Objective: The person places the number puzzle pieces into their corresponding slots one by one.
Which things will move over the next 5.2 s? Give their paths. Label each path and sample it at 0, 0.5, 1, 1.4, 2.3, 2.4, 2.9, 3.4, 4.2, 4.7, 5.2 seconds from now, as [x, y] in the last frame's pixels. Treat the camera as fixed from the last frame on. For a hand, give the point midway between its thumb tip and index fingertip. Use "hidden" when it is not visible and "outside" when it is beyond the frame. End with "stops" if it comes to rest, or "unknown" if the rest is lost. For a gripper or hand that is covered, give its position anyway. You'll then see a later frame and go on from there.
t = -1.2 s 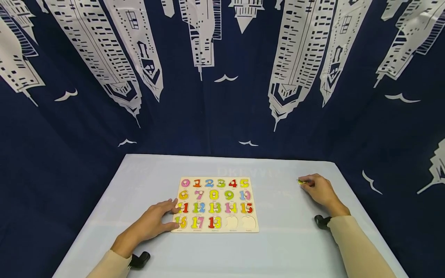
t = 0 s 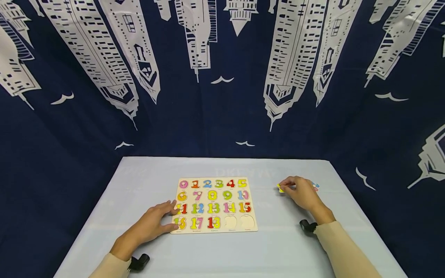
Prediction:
yellow and green number 19 puzzle piece: [282, 188] [259, 194] [238, 211] [231, 222] stops
right hand: [285, 187] [263, 195] [242, 212] [234, 221] [235, 222] [236, 222] [251, 210] [284, 188] [316, 183] [316, 184] [313, 185]

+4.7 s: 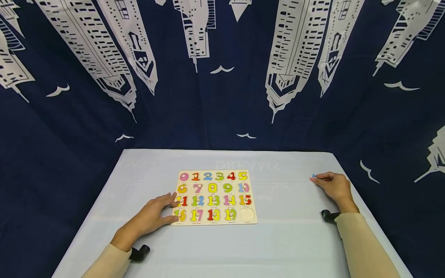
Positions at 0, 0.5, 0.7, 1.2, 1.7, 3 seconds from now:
blue and pink number 20 puzzle piece: [316, 178] [311, 179] [305, 180] [280, 190] [257, 205] [246, 215]
right hand: [319, 178] [316, 178] [309, 179] [285, 189] [264, 206] [252, 215]

